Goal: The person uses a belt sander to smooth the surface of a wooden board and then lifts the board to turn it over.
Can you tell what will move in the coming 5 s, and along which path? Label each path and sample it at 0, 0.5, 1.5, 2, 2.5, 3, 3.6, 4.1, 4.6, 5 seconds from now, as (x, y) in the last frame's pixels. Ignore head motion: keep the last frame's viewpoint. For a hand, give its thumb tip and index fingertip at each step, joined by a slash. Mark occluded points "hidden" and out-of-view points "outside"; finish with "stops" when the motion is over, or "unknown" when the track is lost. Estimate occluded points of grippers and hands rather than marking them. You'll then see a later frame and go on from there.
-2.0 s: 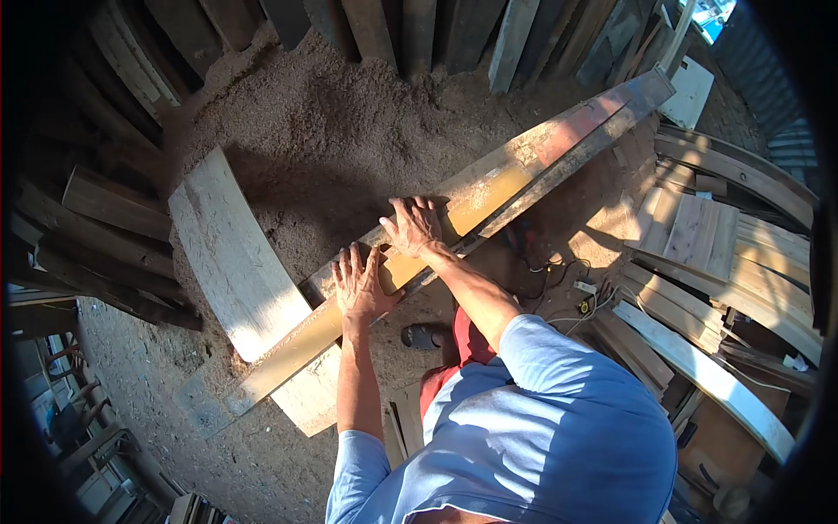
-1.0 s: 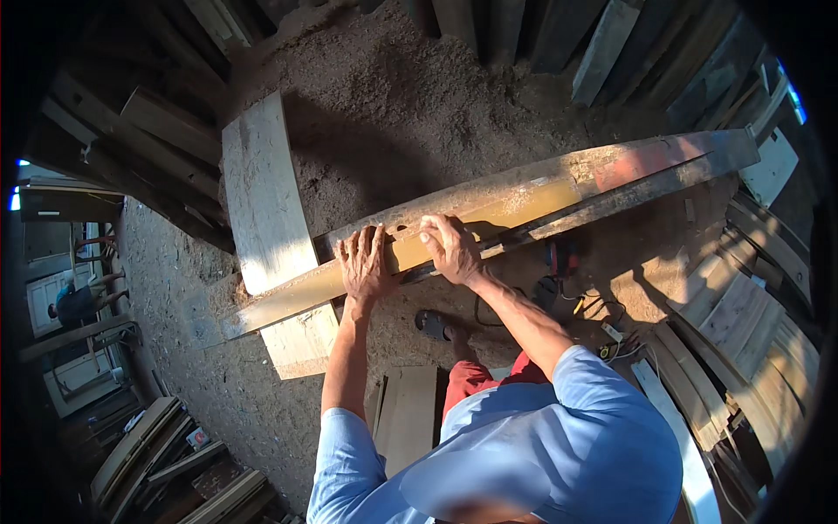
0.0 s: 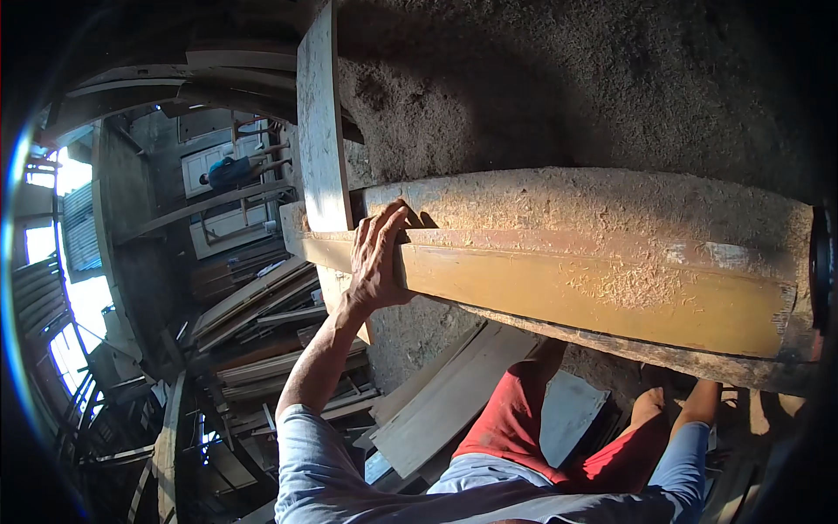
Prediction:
red electric hand planer: (689, 354) (665, 360) (465, 349) (362, 365) (273, 413) (289, 387) (283, 341) (290, 377) (277, 340) (280, 356)
left hand: (420, 271)/(405, 208) (443, 276)/(417, 201) (468, 257)/(443, 203) (446, 273)/(393, 204) (385, 379)/(389, 382) (409, 361)/(394, 357) (361, 321)/(360, 324) (416, 366)/(403, 357) (361, 324)/(359, 324) (381, 341)/(376, 338)
right hand: (714, 327)/(724, 322) (694, 363)/(700, 359) (545, 336)/(555, 328) (463, 377)/(485, 363) (377, 405)/(389, 386) (354, 376)/(357, 357) (322, 334)/(330, 323) (370, 381)/(374, 364) (327, 336)/(334, 321) (346, 352)/(352, 335)

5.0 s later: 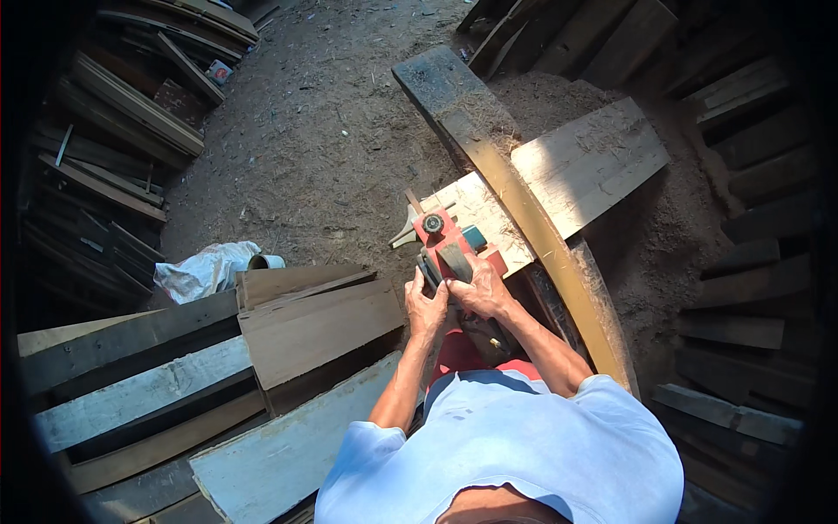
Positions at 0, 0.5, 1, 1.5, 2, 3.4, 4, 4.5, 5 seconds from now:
red electric hand planer: (448, 250) (460, 273) (423, 205) (472, 297) (420, 207) (462, 275) (448, 255) (426, 210) (424, 207)
left hand: (446, 284)/(419, 265) (457, 305)/(434, 285) (420, 237)/(401, 225) (468, 327)/(446, 306) (413, 238)/(403, 227) (457, 299)/(431, 282) (446, 285)/(421, 269) (424, 243)/(400, 230) (416, 238)/(398, 227)
right hand: (451, 283)/(456, 269) (464, 308)/(466, 293) (421, 234)/(430, 219) (476, 333)/(480, 319) (418, 236)/(425, 225) (461, 304)/(466, 291) (451, 289)/(455, 277) (424, 241)/(434, 232) (420, 239)/(427, 229)

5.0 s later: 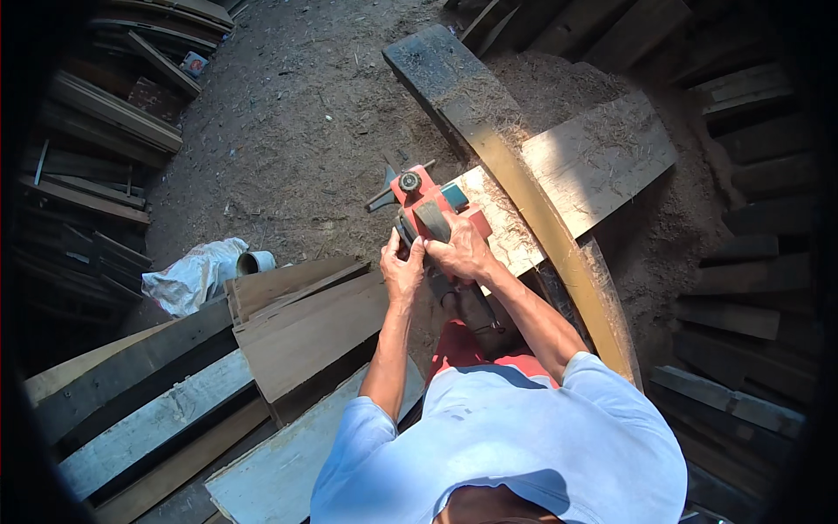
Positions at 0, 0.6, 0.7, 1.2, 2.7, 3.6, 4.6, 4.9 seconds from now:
red electric hand planer: (427, 207) (472, 287) (483, 310) (454, 259) (453, 253) (507, 215) (465, 264) (432, 209)
left hand: (419, 240)/(399, 227) (468, 317)/(438, 298) (478, 334)/(448, 315) (450, 289)/(420, 271) (448, 281)/(418, 264) (489, 293)/(492, 294) (464, 296)/(433, 280) (432, 241)/(406, 229)
right hand: (426, 244)/(432, 231) (477, 328)/(480, 310) (487, 346)/(490, 329) (458, 296)/(462, 279) (457, 289)/(458, 267) (528, 232)/(530, 214) (470, 302)/(469, 283) (434, 242)/(434, 226)

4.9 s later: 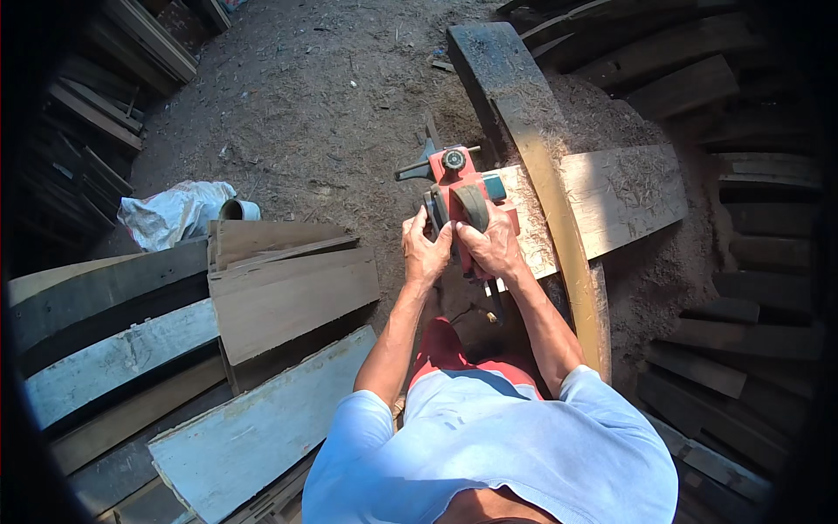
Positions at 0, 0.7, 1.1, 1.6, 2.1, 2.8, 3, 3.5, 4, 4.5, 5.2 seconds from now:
red electric hand planer: (462, 193) (475, 245) (450, 184) (439, 321) (450, 315) (451, 310) (450, 306) (450, 289) (488, 292) (472, 238) (416, 238)
left hand: (452, 226)/(425, 208) (462, 276)/(439, 254) (421, 212)/(402, 199) (407, 336)/(402, 325) (453, 292)/(430, 275) (488, 243)/(480, 249) (450, 273)/(447, 278) (446, 325)/(415, 301) (473, 323)/(448, 294) (459, 271)/(433, 242) (382, 178)/(364, 166)
right hand: (461, 227)/(463, 210) (473, 285)/(476, 266) (446, 228)/(450, 209) (448, 350)/(443, 332) (451, 339)/(450, 325) (454, 335)/(456, 321) (446, 331)/(448, 314) (448, 331)/(452, 304) (484, 332)/(488, 313) (469, 275)/(473, 255) (417, 282)/(424, 260)

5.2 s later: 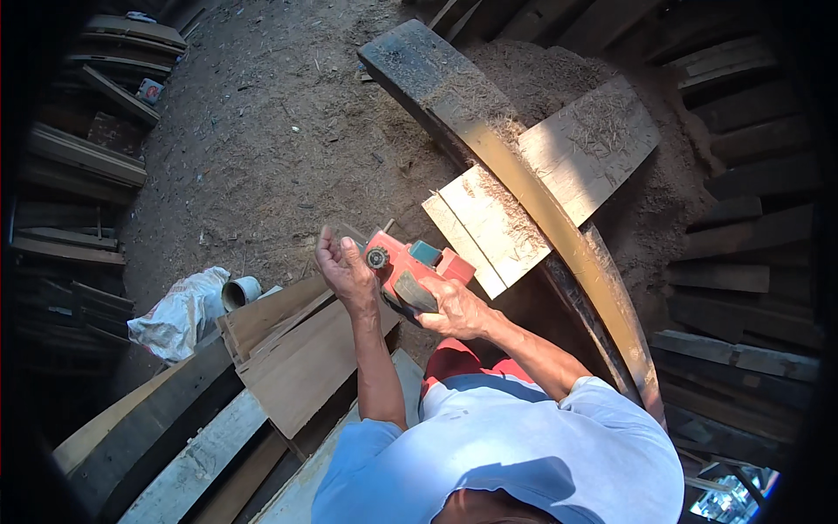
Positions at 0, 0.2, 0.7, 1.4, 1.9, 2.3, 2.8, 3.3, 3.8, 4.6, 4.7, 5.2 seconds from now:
red electric hand planer: (407, 276) (432, 315) (538, 347) (543, 377) (539, 389) (544, 397) (534, 388) (515, 376) (523, 384) (567, 392) stops
left hand: (355, 234)/(334, 225) (392, 204)/(375, 191) (409, 192)/(407, 197) (480, 323)/(478, 330) (566, 344)/(595, 328) (593, 326)/(625, 308) (591, 334)/(625, 309) (588, 319)/(626, 306) (590, 317)/(626, 304) (571, 361)/(583, 340) (527, 379)/(528, 359) (412, 358)/(408, 355)
right hand: (424, 317)/(423, 292) (442, 347)/(439, 327) (528, 363)/(533, 351) (543, 372)/(541, 382) (539, 388)/(535, 395) (548, 393)/(543, 401) (544, 376)/(550, 379) (516, 366)/(526, 367) (515, 368)/(527, 367) (574, 391)/(588, 383) (594, 378)/(613, 370) (587, 343)/(609, 327)

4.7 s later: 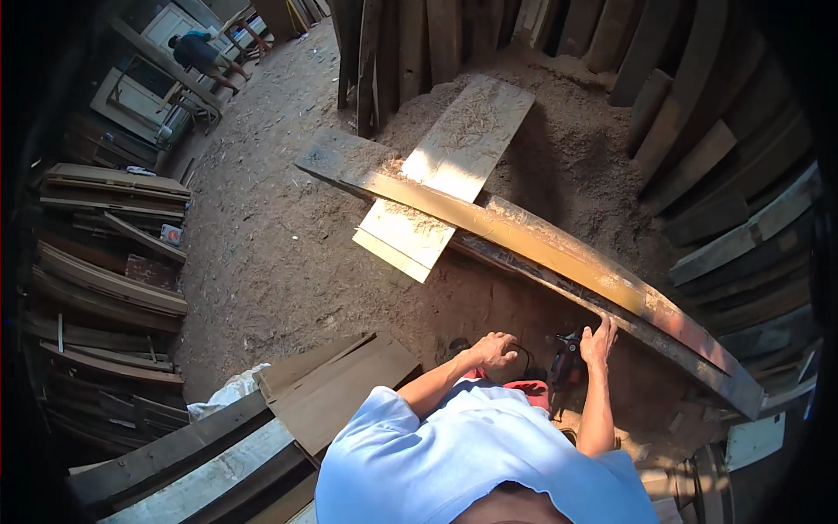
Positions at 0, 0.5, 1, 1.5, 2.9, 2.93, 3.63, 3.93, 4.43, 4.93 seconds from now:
left hand: (509, 355)/(507, 338) (412, 378)/(411, 380) (464, 402)/(473, 405) (490, 416)/(493, 418) (489, 438)/(499, 433) (495, 439)/(505, 434) (489, 431)/(498, 424) (474, 464)/(479, 459) outside outside
right hand: (584, 328)/(600, 310) (555, 298)/(573, 273) (569, 286)/(571, 278) (566, 282)/(574, 275) (482, 324)/(487, 323) (479, 327)/(484, 326) (498, 338)/(505, 338) (509, 329)/(514, 326) (480, 362)/(485, 359) (482, 363)/(485, 357)

